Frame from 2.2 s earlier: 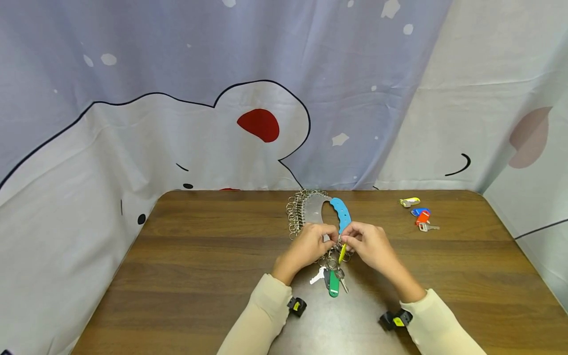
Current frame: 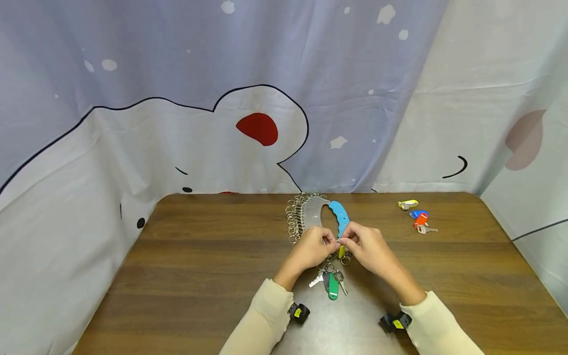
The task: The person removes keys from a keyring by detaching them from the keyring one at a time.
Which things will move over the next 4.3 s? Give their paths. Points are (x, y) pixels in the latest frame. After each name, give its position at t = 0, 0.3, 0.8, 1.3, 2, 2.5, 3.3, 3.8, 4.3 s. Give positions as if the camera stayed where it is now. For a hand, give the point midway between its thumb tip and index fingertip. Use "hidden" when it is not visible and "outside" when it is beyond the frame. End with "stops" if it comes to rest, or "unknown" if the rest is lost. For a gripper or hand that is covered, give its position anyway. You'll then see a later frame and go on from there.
key with yellow tag: (342, 250) (341, 251) (342, 250) (342, 249) (354, 237) (360, 233) (394, 229) (430, 236) (438, 237)
left hand: (333, 245) (332, 247) (332, 246) (332, 246) (333, 258) (334, 255) (311, 239) (300, 245) (289, 250)
right hand: (337, 239) (337, 238) (337, 238) (339, 237) (350, 225) (358, 221) (391, 219) (422, 224) (428, 225)

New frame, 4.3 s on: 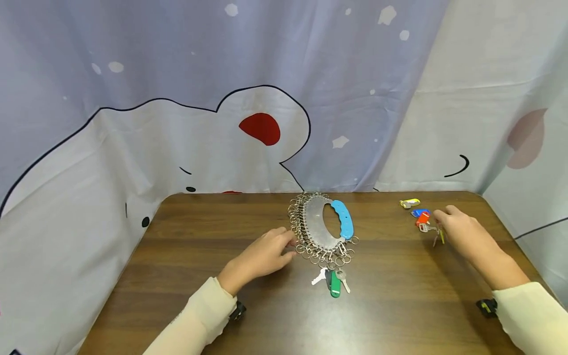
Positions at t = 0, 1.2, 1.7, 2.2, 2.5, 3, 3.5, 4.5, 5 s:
key with yellow tag: (439, 236) hidden (427, 239) stops
key with green tag: (337, 283) (337, 283) (337, 283) (337, 283) (339, 276) (340, 269) (340, 262) stops
left hand: (292, 248) (303, 249) (311, 251) (318, 254) (323, 252) (329, 252) (329, 249) (327, 240) (329, 240)
right hand: (430, 224) (379, 232) (338, 261) (336, 264) (339, 259) (338, 254) (334, 247) stops

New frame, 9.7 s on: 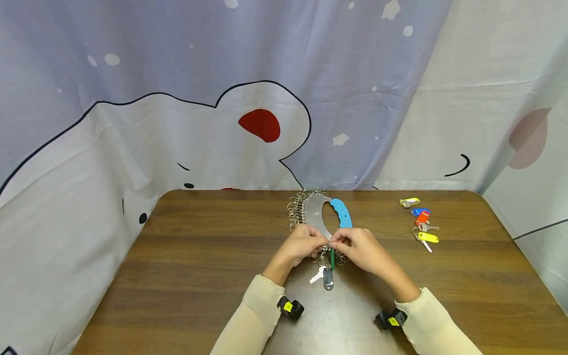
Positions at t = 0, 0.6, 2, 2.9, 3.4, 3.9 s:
key with green tag: (333, 256) (333, 254) (333, 255) (335, 255) (338, 244) (348, 235)
left hand: (320, 245) (323, 245) (328, 247) (328, 247) (328, 250) (331, 259)
right hand: (327, 243) (329, 239) (329, 239) (329, 240) (335, 234) (346, 224)

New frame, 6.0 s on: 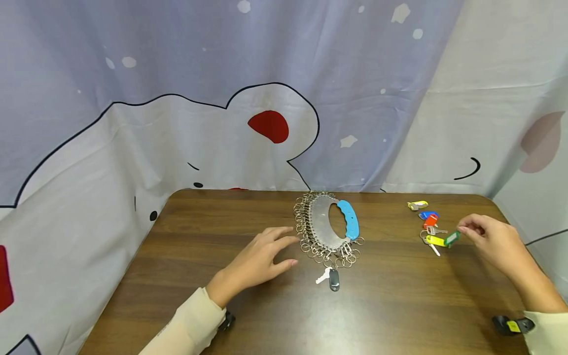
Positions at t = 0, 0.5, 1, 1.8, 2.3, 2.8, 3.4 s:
key with green tag: (453, 238) (448, 246) (443, 246) (435, 246) stops
left hand: (295, 248) (298, 248) (299, 257) (306, 248) (313, 250) (318, 255) (326, 259)
right hand: (451, 228) (435, 237) (418, 246) (355, 247) (330, 260) (331, 263) (332, 259)

